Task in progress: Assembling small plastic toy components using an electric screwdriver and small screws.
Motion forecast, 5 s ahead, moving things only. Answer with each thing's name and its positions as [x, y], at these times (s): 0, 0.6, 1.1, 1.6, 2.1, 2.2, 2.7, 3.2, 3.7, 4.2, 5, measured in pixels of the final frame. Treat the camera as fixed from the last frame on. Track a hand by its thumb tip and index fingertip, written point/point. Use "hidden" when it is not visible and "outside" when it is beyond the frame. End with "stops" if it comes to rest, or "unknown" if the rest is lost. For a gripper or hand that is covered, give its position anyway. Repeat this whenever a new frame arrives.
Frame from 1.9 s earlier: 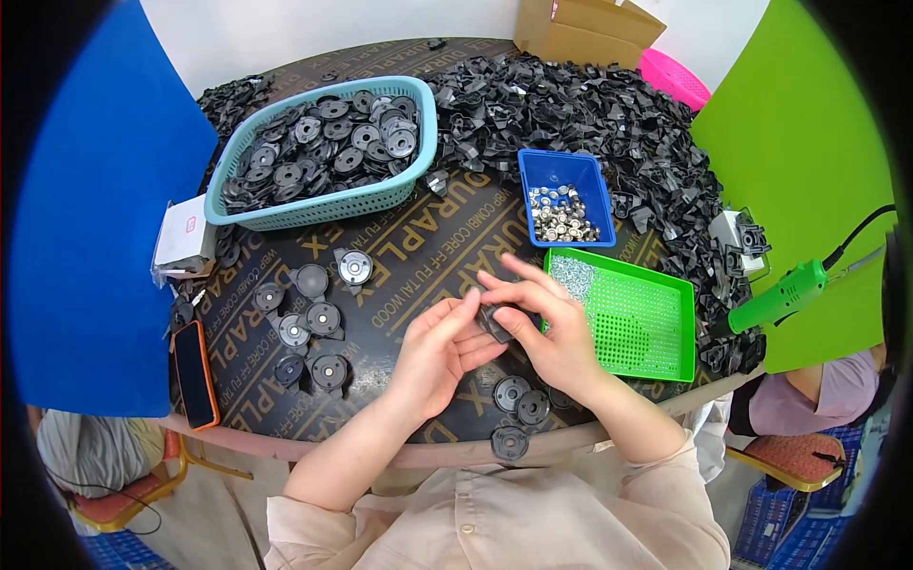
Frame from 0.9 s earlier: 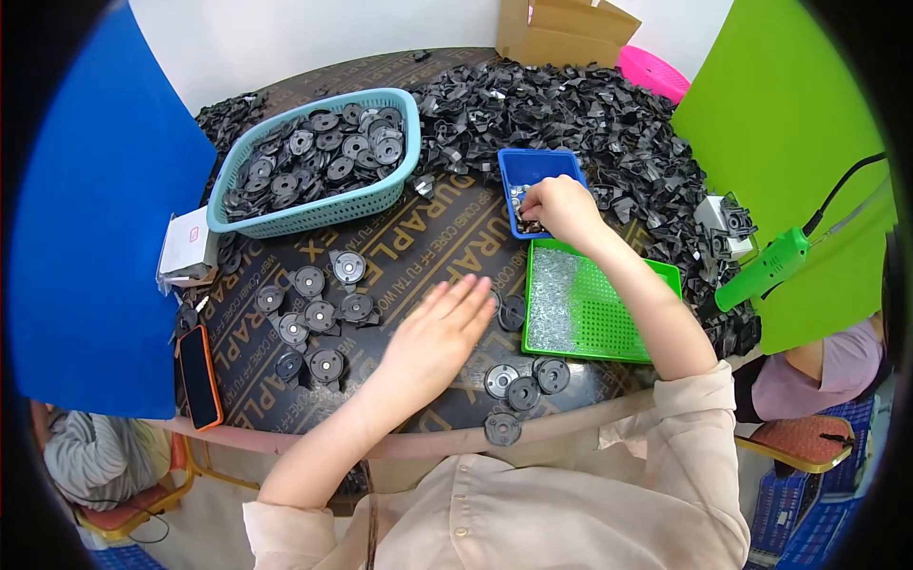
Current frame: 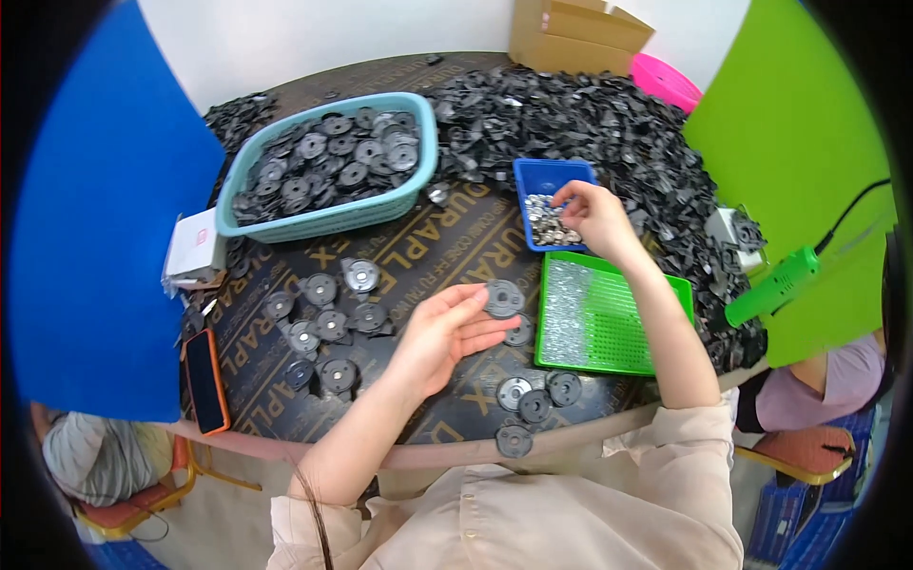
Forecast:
black plastic disc: [502, 298] [515, 303] [510, 302] [505, 302] [505, 306] [497, 302] [507, 301] [498, 310] [497, 308] [510, 327] [375, 360]
left hand: [482, 289]/[489, 289] [496, 295]/[505, 295] [491, 296]/[497, 298] [482, 295]/[490, 298] [481, 293]/[494, 302] [474, 291]/[488, 299] [480, 293]/[498, 294] [484, 299]/[498, 298] [482, 302]/[498, 301] [490, 297]/[500, 302] [372, 395]/[385, 373]
right hand: [569, 220]/[558, 206] [562, 211]/[558, 194] [569, 209]/[568, 193] [526, 275]/[521, 261] [525, 305]/[524, 289] [570, 252]/[570, 235] [650, 211]/[652, 208] [519, 305]/[521, 298] [516, 300]/[519, 295] [515, 314]/[516, 302] [635, 203]/[617, 175]

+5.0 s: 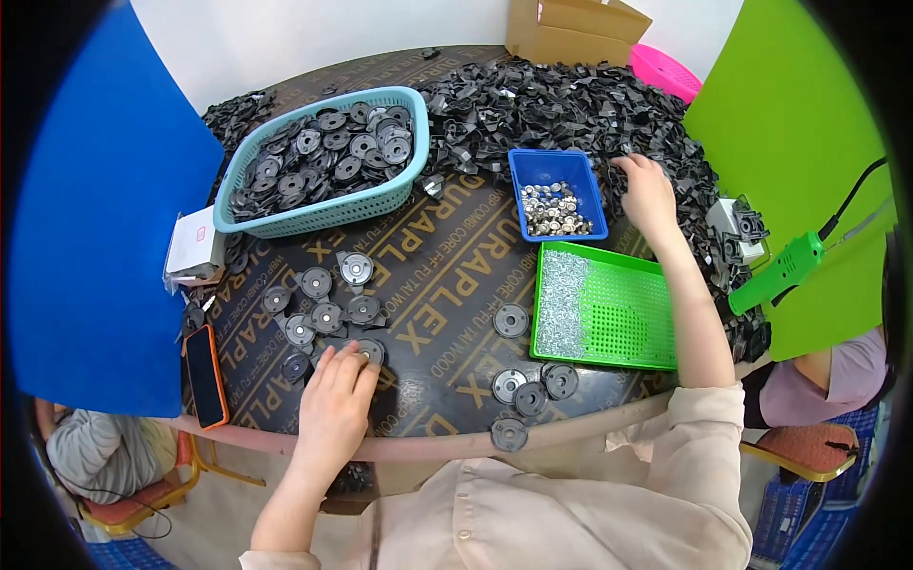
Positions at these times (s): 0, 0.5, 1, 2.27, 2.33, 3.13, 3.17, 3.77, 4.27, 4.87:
black plastic disc: [511, 321] [519, 319] [488, 290] [489, 304] [491, 306] [498, 306] [495, 304] [493, 303] [488, 305] [494, 312]
black plastic clip: hidden hidden hidden hidden hidden [618, 191] [617, 191] [603, 210] [499, 303] [488, 305]
left hand: [366, 388]/[378, 366] [502, 345]/[514, 317] [474, 274]/[483, 281] [479, 292]/[479, 288] [478, 290]/[484, 288] [472, 295]/[485, 294] [470, 295]/[483, 294] [469, 293]/[483, 294] [468, 297]/[483, 297] [473, 303]/[481, 298]
right hand: [632, 192]/[613, 164] [549, 228]/[545, 214] [553, 203]/[551, 196] [509, 279]/[511, 272] [496, 294]/[497, 286] [617, 199]/[615, 186] [612, 202]/[613, 188] [610, 190]/[609, 185] [502, 308]/[499, 294] [487, 332]/[501, 256]

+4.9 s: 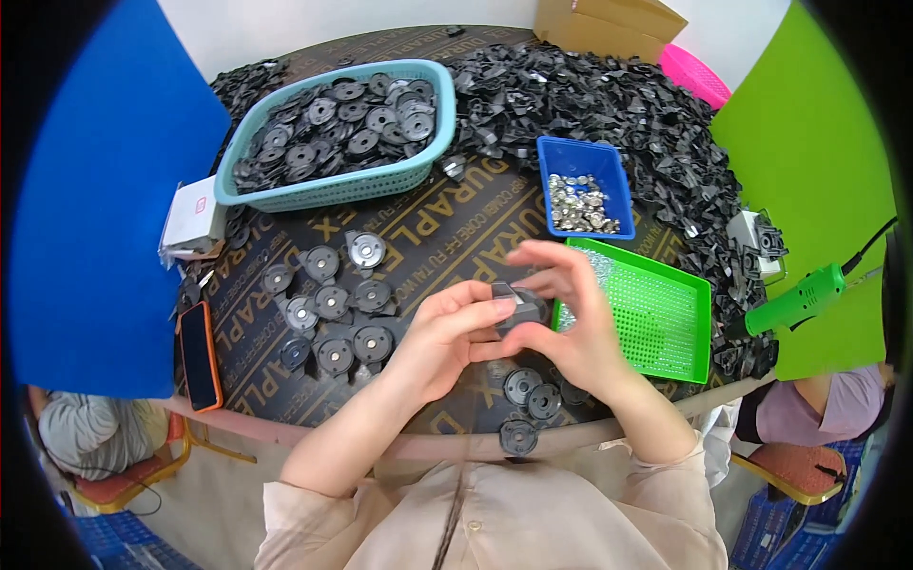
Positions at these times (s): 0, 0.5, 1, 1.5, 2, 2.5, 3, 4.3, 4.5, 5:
black plastic disc: [518, 311] [262, 330] stops
black plastic disc: [518, 436] [518, 436] [518, 436] [519, 305] [524, 284] [507, 284] [508, 281] [509, 296] stops
black plastic clip: hidden hidden hidden hidden hidden hidden hidden [612, 235] [609, 240] [520, 299]
left hand: [496, 299]/[503, 293] [261, 358]/[261, 336] [489, 465]/[504, 435] [499, 337]/[506, 301] [513, 290]/[518, 270] [496, 281]/[494, 263] [484, 284]/[496, 275] [503, 293]/[505, 287] [506, 292]/[506, 287] [495, 287]/[513, 286]
right hand: [508, 330]/[529, 251] [572, 207]/[564, 187] [568, 195]/[562, 184] [575, 200]/[576, 187] [589, 200]/[586, 191] [519, 282]/[516, 262] [516, 282]/[516, 258] [609, 238]/[613, 221] [610, 243]/[617, 231] [523, 304]/[527, 291]

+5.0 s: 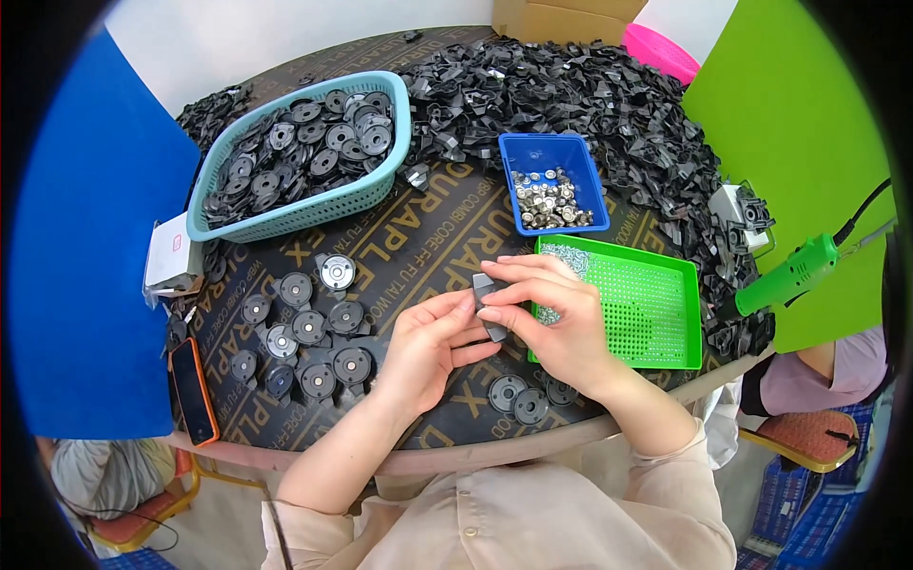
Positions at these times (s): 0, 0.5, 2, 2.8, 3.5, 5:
black plastic disc: [482, 306] [492, 313] [375, 259] stops
black plastic disc: [506, 393] [506, 393] [506, 393] [486, 285] [467, 300] [473, 300]
small silver metal insert: hidden hidden hidden [490, 287] [469, 297] [471, 298]
left hand: [465, 296]/[485, 292] [465, 300]/[483, 296] [479, 398]/[495, 361] [455, 276]/[474, 279] [437, 282]/[470, 294] [437, 285]/[473, 290]
right hand: [495, 311]/[496, 297] [490, 303]/[495, 290] [537, 194]/[539, 186] [509, 283]/[511, 276] [506, 285]/[498, 272] [565, 264]/[546, 216]

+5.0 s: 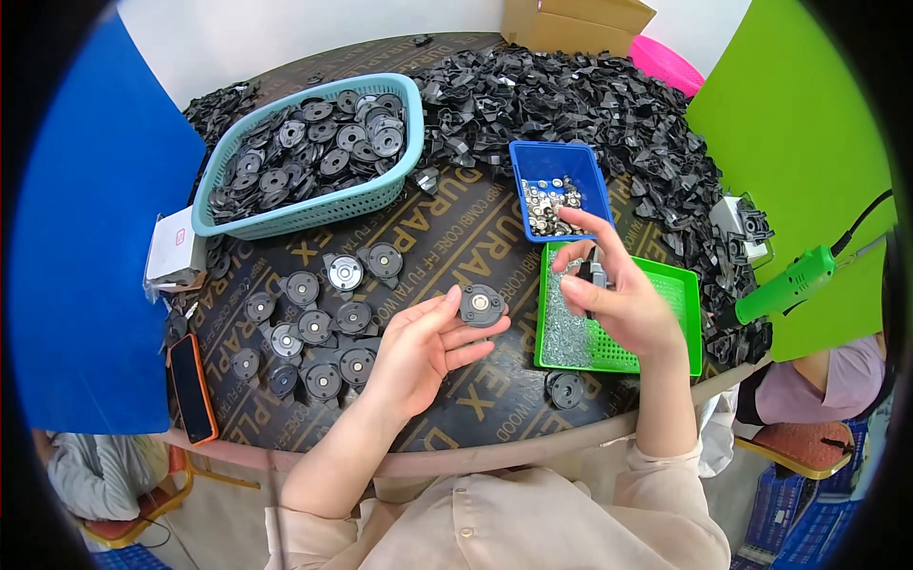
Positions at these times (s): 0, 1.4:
black plastic disc: [481, 305] [498, 317]
black plastic clip: [592, 276] [503, 311]
left hand: [449, 288]/[483, 294] [452, 293]/[505, 305]
right hand: [576, 271]/[557, 224] [508, 312]/[508, 298]

